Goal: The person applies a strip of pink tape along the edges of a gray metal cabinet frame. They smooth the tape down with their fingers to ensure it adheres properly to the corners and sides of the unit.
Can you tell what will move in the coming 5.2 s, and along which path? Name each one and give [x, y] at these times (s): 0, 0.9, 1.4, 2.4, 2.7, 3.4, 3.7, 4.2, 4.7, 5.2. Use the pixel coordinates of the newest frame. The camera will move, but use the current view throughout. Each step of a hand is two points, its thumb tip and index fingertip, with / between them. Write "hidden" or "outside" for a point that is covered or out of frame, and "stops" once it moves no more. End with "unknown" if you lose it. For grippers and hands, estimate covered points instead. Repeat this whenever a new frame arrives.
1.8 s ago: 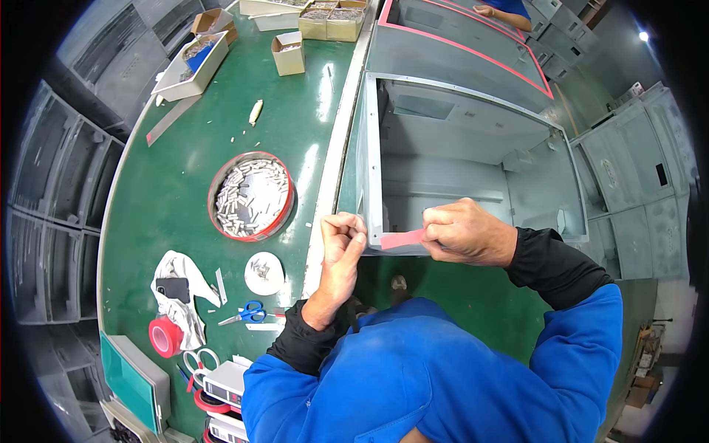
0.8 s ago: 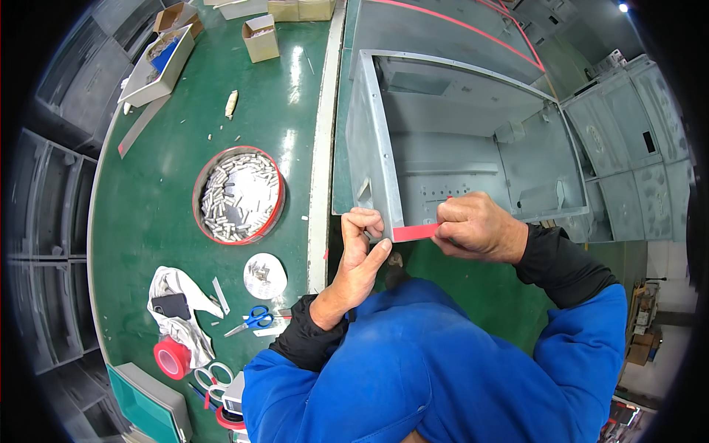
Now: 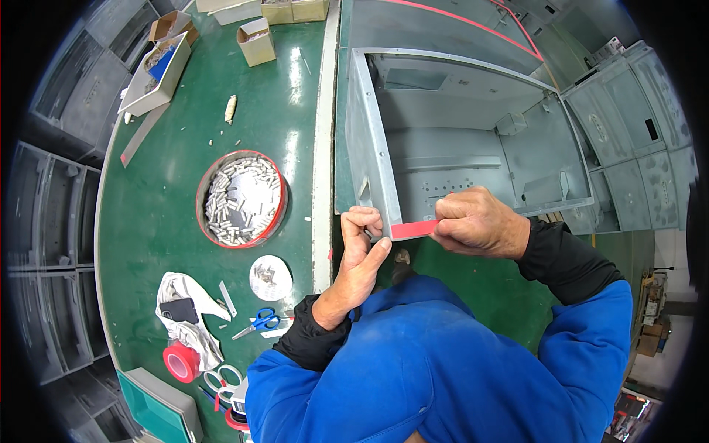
pink tape strip: [421, 228] [418, 229] [419, 229] [430, 225] [477, 214] [520, 211] [514, 211] [505, 212] [541, 207] [534, 209]
left hand: [389, 243]/[376, 218] [390, 245]/[375, 219] [393, 246]/[374, 217] [394, 227]/[376, 207] [389, 228]/[370, 210] [361, 234]/[332, 221] [353, 234]/[326, 216] [372, 232]/[339, 219] [333, 231]/[313, 214] [311, 235]/[298, 218]
right hand: [439, 229]/[454, 231] [437, 235]/[451, 229] [436, 235]/[446, 229] [442, 233]/[455, 225] [497, 210]/[511, 207] [551, 199]/[564, 205] [548, 201]/[562, 208] [552, 202]/[563, 202] [586, 198]/[591, 195] [584, 197]/[590, 199]

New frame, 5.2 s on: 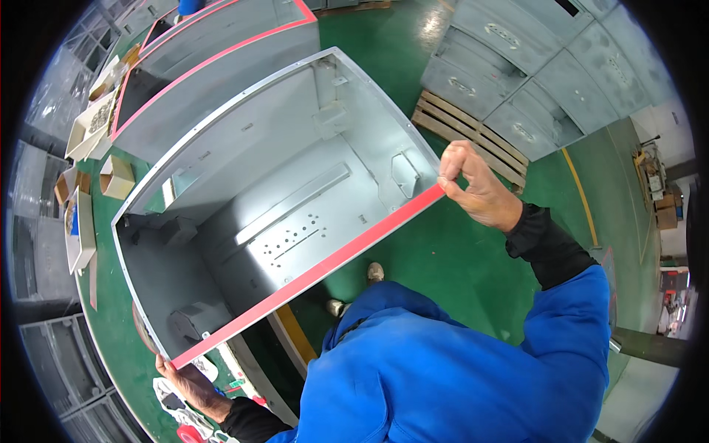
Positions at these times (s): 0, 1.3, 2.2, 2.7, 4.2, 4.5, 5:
gray metal cabinet: [277, 205] [277, 205] [277, 205] [277, 205] [295, 228] [285, 242] [260, 246]
pink tape strip: [315, 274] [230, 340] [230, 340] [230, 340] [267, 307] [196, 307] [160, 248]
pink tape strip: hidden hidden [293, 437] [292, 378] [468, 173] [426, 329] [366, 437]
left hand: [163, 363]/[158, 350] [170, 349]/[166, 347] [303, 439]/[303, 442] [301, 400]/[293, 395] [232, 316]/[213, 330] [254, 416]/[238, 416] [197, 383]/[170, 382]
right hand: [443, 180]/[454, 180] [495, 183]/[494, 165] [228, 402]/[214, 393] [299, 401]/[276, 395] [464, 186]/[459, 183] [439, 326]/[443, 314] outside

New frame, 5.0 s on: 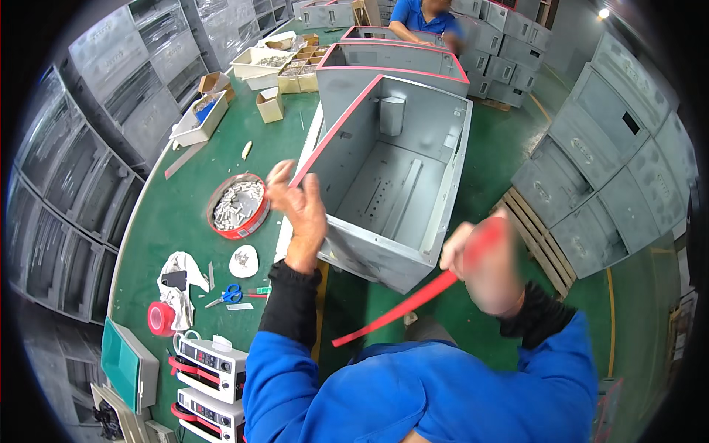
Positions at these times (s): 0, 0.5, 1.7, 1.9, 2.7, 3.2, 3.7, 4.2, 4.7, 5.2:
pink tape strip: [336, 127] [316, 136] stops
pink tape strip: [427, 293] [432, 110] [429, 228] [433, 232] [437, 235] [437, 235] [437, 236] [438, 235] [446, 208] [443, 213]
left hand: [317, 184]/[298, 167] [383, 192]/[386, 161] [420, 257]/[404, 253] [413, 274]/[398, 271] [423, 274]/[407, 270] [424, 275]/[408, 271] [422, 275]/[407, 272] [426, 270]/[406, 273] [421, 280]/[400, 286] [420, 284]/[393, 297]
right hand: [488, 248]/[474, 234] [459, 44]/[460, 43] [437, 220]/[441, 219] [442, 229]/[447, 224] [443, 228]/[448, 223] [443, 229]/[447, 225] [445, 229]/[447, 226] [444, 228]/[449, 223] [453, 158]/[459, 148] [453, 149]/[461, 142]

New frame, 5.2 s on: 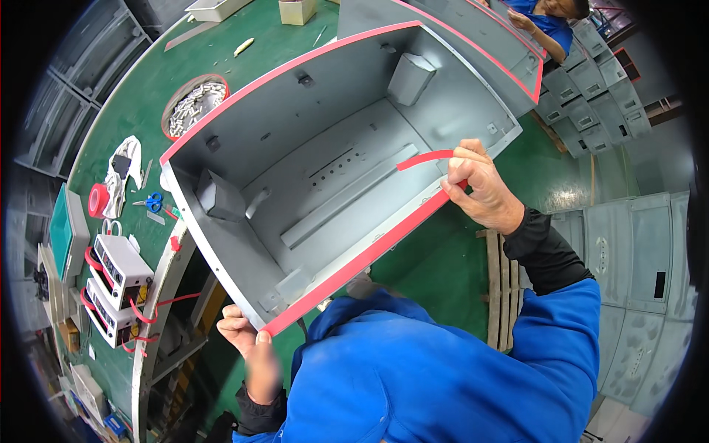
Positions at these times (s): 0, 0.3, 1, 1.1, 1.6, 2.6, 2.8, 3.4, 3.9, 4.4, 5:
gray metal cabinet: [332, 172] [332, 172] [332, 172] [332, 172] [332, 172] [332, 172] [332, 172] [366, 149] [335, 169] [275, 201] [292, 190]
pink tape strip: [279, 71] [279, 71] [279, 71] [279, 71] [279, 71] [279, 71] [279, 71] [296, 59] [288, 68] [247, 90] [247, 90]
pink tape strip: [382, 245] [381, 245] [401, 232] [413, 224] [459, 185] [457, 186] [457, 185] [457, 183] [409, 231] [362, 267] [362, 267]
pink tape strip: [137, 341] [137, 341] [137, 341] [137, 341] [137, 341] [137, 341] [137, 341] [137, 341] [137, 341] [137, 341] [199, 333]
left hand: [267, 332]/[239, 321] [266, 332]/[238, 322] [263, 333]/[238, 321] [261, 332]/[236, 321] [245, 340]/[225, 330] [242, 341]/[222, 325] [242, 341]/[222, 327] [239, 337]/[230, 324] [252, 330]/[243, 324] [167, 332]/[167, 337] [214, 333]/[207, 326]
right hand: [443, 181]/[459, 183] [442, 181]/[457, 182] [452, 176]/[464, 173] [475, 161]/[484, 154] [512, 133]/[520, 127] [507, 129]/[517, 127] [508, 129]/[516, 127] [506, 125]/[511, 120] [516, 165]/[510, 153] [375, 311]/[372, 289] [343, 323]/[344, 292]

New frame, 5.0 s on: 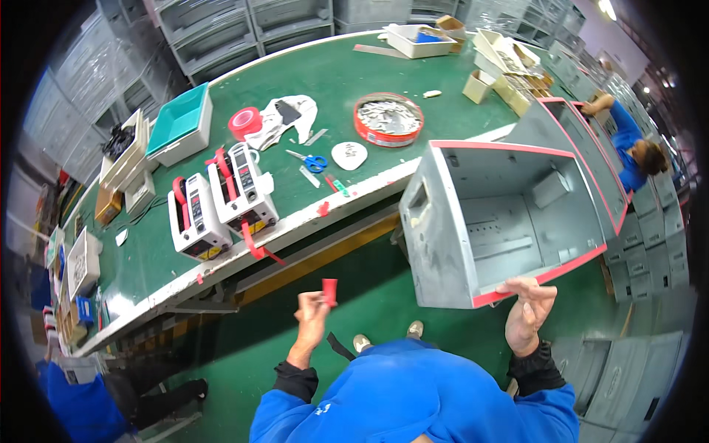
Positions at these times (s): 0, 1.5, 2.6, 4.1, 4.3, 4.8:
pink tape strip: [329, 293] [511, 198] [488, 217] [460, 225] stops
left hand: [323, 304]/[319, 294] [463, 303]/[454, 291] [481, 315]/[462, 301] [475, 306]/[462, 296] stops
right hand: [527, 307]/[534, 287] [484, 255]/[493, 245] [470, 268]/[474, 264] [446, 196]/[440, 185] [445, 196]/[439, 185] [447, 184]/[446, 159]

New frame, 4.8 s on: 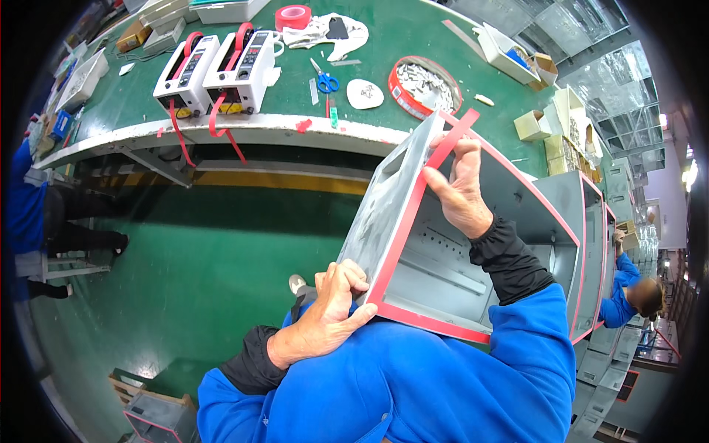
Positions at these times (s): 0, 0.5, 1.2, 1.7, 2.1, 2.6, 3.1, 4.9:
pink tape strip: [411, 210] [414, 201] [416, 199] [413, 202] [413, 203] [412, 205] [411, 208] [423, 188]
left hand: [372, 309]/[364, 289] [376, 305]/[364, 286] [375, 307]/[364, 286] [375, 308]/[363, 287] [375, 310]/[364, 288] [375, 311]/[364, 289] [375, 306]/[363, 286] [380, 282]/[400, 291]
right hand: [432, 164]/[448, 138] [478, 97]/[483, 91] [472, 108]/[481, 98] [451, 115]/[454, 110] [446, 116]/[450, 113] [445, 117]/[447, 116] [440, 118]/[447, 113] [377, 336]/[387, 339]

